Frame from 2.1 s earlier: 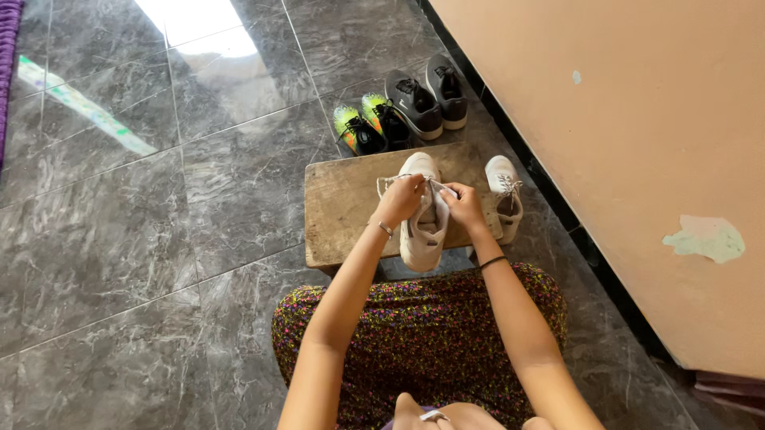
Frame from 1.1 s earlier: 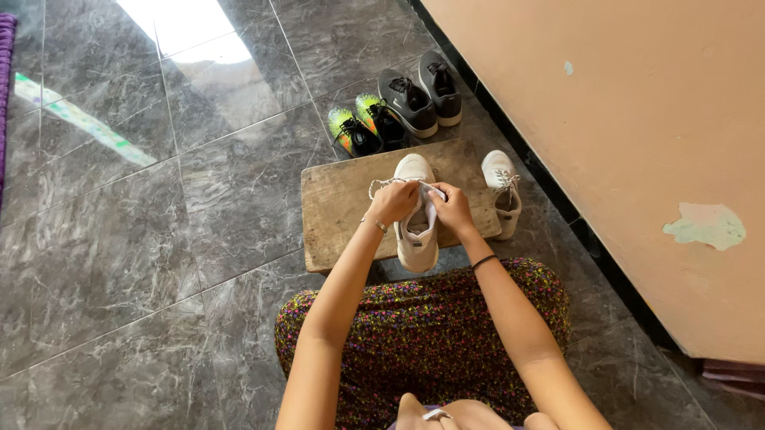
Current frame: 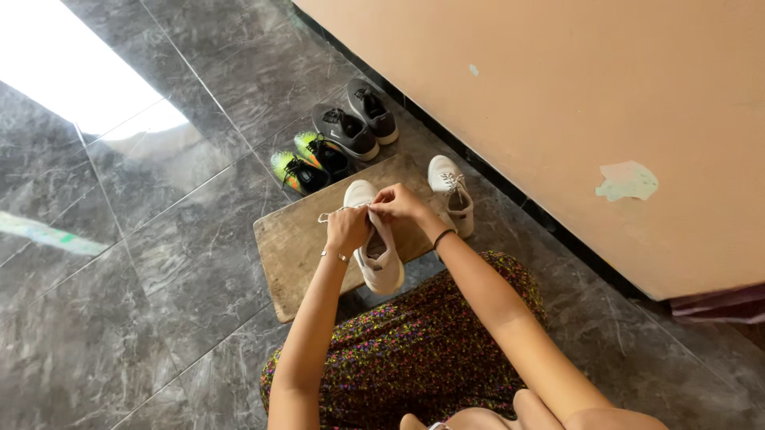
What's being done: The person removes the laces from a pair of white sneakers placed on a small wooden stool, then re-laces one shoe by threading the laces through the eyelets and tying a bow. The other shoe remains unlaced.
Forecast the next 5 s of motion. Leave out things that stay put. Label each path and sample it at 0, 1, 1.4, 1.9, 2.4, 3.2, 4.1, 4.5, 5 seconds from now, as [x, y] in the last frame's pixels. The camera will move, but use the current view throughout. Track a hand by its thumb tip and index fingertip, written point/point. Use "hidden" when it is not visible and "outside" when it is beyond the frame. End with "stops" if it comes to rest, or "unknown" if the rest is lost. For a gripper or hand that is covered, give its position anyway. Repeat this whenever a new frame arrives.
white patterned shoelace: [359, 209] [383, 197] [417, 168] [415, 168] [407, 181] [372, 199] [313, 253] stops
left hand: [369, 218]/[364, 215] [367, 224]/[350, 210] [357, 221]/[350, 218] [362, 203]/[362, 194] [335, 227]/[335, 223] [365, 234]/[347, 225] [350, 215]/[351, 215] stops
right hand: [373, 206]/[374, 206] [417, 171]/[405, 176] [510, 75]/[504, 84] [478, 54]/[478, 62] [491, 59]/[490, 63] [386, 115]/[386, 124] [354, 213]/[357, 207] [353, 209]/[354, 205] [366, 220]/[354, 196]

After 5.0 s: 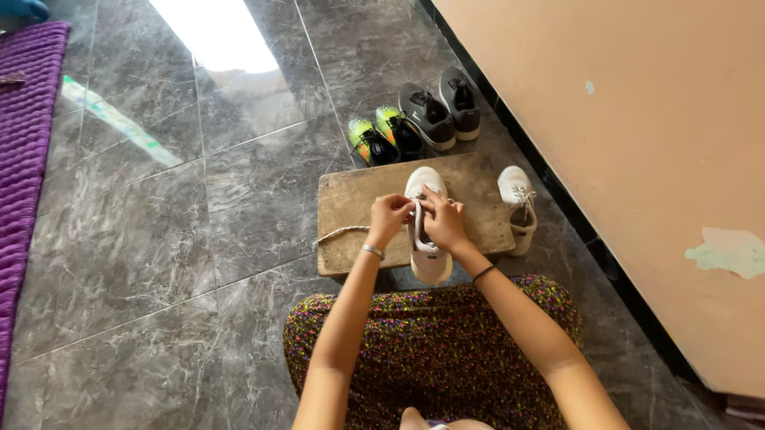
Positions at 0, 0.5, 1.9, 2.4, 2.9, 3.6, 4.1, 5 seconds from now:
white sneaker: [428, 226] [427, 228] [446, 227] [421, 226] [427, 228] stops
white patterned shoelace: [363, 228] [360, 229] [382, 228] [405, 187] [414, 202] [401, 195] [411, 193] [423, 193]
left hand: [412, 203]/[411, 204] [411, 203]/[410, 205] [351, 247]/[349, 247] [373, 139]/[391, 142] [414, 142]/[423, 142] [420, 203]/[418, 207] [432, 203]/[429, 202] [433, 204]/[430, 202]
right hand: [426, 212]/[422, 186] [423, 211]/[428, 190] [410, 214]/[408, 208] [406, 195]/[406, 191] [433, 225]/[435, 205] [449, 211]/[444, 208] [446, 210]/[441, 208] [448, 210]/[443, 200]

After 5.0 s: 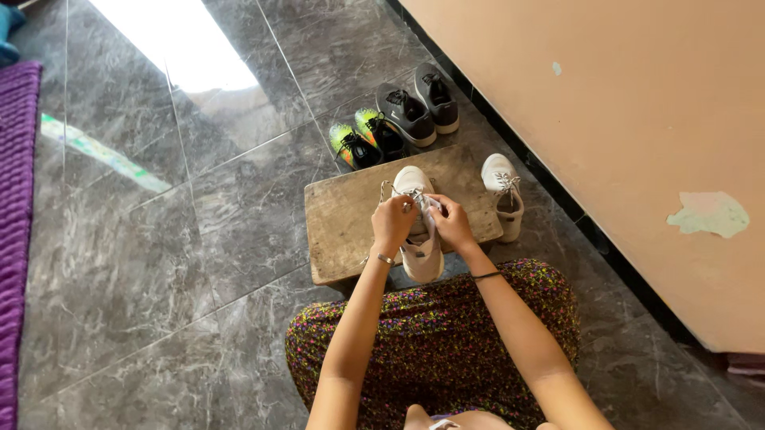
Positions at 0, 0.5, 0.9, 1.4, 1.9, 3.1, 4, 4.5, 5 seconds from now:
white patterned shoelace: [404, 193] [409, 193] [409, 193] [403, 195] [393, 195] [444, 202] [397, 233] [400, 223] [361, 229]
left hand: [416, 204]/[413, 201] [416, 203]/[413, 199] [415, 204]/[413, 200] [415, 204]/[414, 201] [414, 204]/[414, 202] [406, 202]/[402, 203] [400, 203]/[407, 209] [399, 208]/[401, 207] [279, 254]/[284, 255]
right hand: [432, 207]/[426, 197] [432, 208]/[429, 198] [431, 208]/[428, 199] [433, 191]/[420, 200] [425, 200]/[420, 196] [448, 140]/[441, 140] [407, 204]/[410, 200] [398, 219]/[400, 194] [413, 233]/[411, 198]

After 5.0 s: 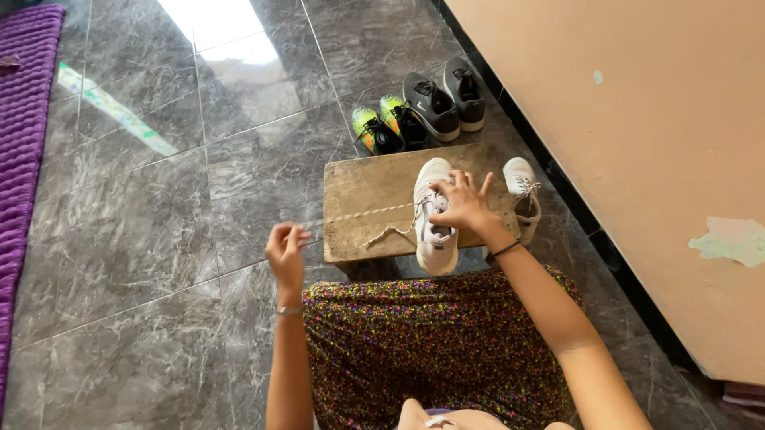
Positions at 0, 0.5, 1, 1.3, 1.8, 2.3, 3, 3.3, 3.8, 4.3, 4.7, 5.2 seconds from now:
white patterned shoelace: [380, 213] [386, 236] [401, 236] [416, 202] [437, 185] [439, 185] [438, 185] [439, 185] [439, 189] [443, 194] stops
left hand: [295, 227]/[300, 228] [363, 252]/[361, 253] [370, 202]/[374, 190] [409, 154]/[410, 149] [447, 188]/[445, 184] [443, 195]/[442, 194] [444, 197]/[443, 197] [441, 198]/[435, 201] [440, 204]/[439, 203] [445, 205]/[447, 202] [443, 208]/[444, 206] [443, 204]/[441, 200]
right hand: [432, 222]/[433, 187] [390, 229]/[393, 219] [369, 189]/[372, 189] [412, 170]/[415, 159] [446, 195]/[448, 192] [454, 197]/[449, 195] [461, 192]/[449, 193] [452, 195]/[445, 194] [450, 196]/[448, 198] [452, 199]/[449, 198] stops

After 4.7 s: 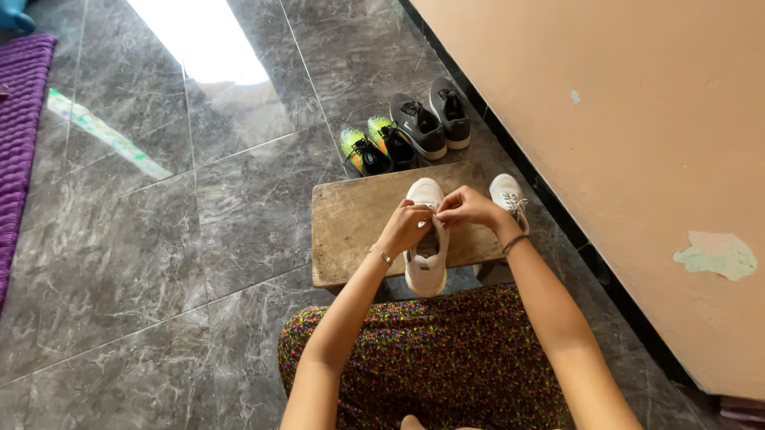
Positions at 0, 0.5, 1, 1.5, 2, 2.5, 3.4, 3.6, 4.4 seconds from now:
white patterned shoelace: [430, 209] [433, 213] [429, 204] [425, 202] [423, 201] [422, 204] [436, 208] [447, 203] [446, 190]
left hand: [433, 222]/[433, 220] [433, 218]/[431, 214] [426, 215]/[425, 211] [426, 211]/[423, 211] [427, 212]/[423, 215] [423, 212]/[423, 212] [426, 215]/[426, 208] [427, 216]/[428, 208] [411, 216]/[416, 218]
right hand: [440, 215]/[438, 217] [441, 217]/[438, 217] [439, 211]/[439, 208] [439, 212]/[436, 210] [435, 212]/[434, 209] [435, 217]/[430, 209] [454, 191]/[447, 197] [490, 164]/[485, 174] [416, 216]/[407, 204]

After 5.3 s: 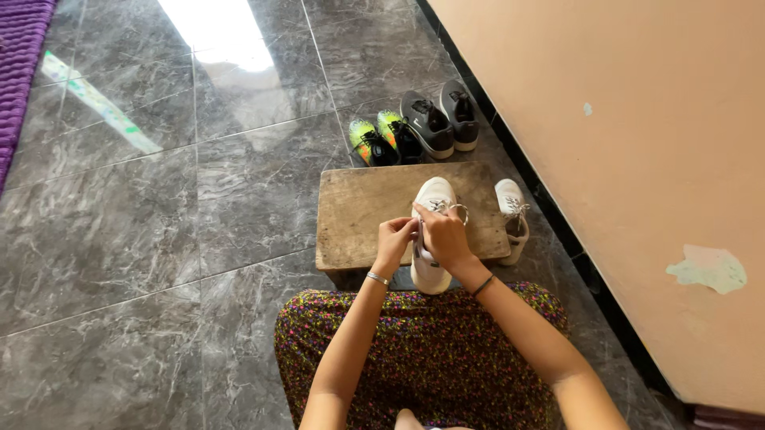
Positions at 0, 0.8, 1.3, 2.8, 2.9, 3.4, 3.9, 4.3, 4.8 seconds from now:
white patterned shoelace: [447, 209] [437, 209] [400, 228] [421, 222] [412, 220] [409, 229] [417, 220] [412, 211] [429, 214]
left hand: [414, 220]/[420, 220] [417, 222]/[421, 221] [350, 230]/[362, 229] [410, 211]/[415, 209] [396, 195]/[403, 194] [377, 208]/[366, 205] [400, 177]/[406, 183] [374, 124]/[385, 124] [444, 226]/[445, 222]
right hand: [421, 222]/[415, 206] [425, 224]/[426, 222] [423, 240]/[423, 216] [430, 232]/[438, 208] [431, 231]/[436, 212] [432, 232]/[436, 216] [431, 233]/[437, 216] [430, 238]/[438, 224] [442, 231]/[440, 226]

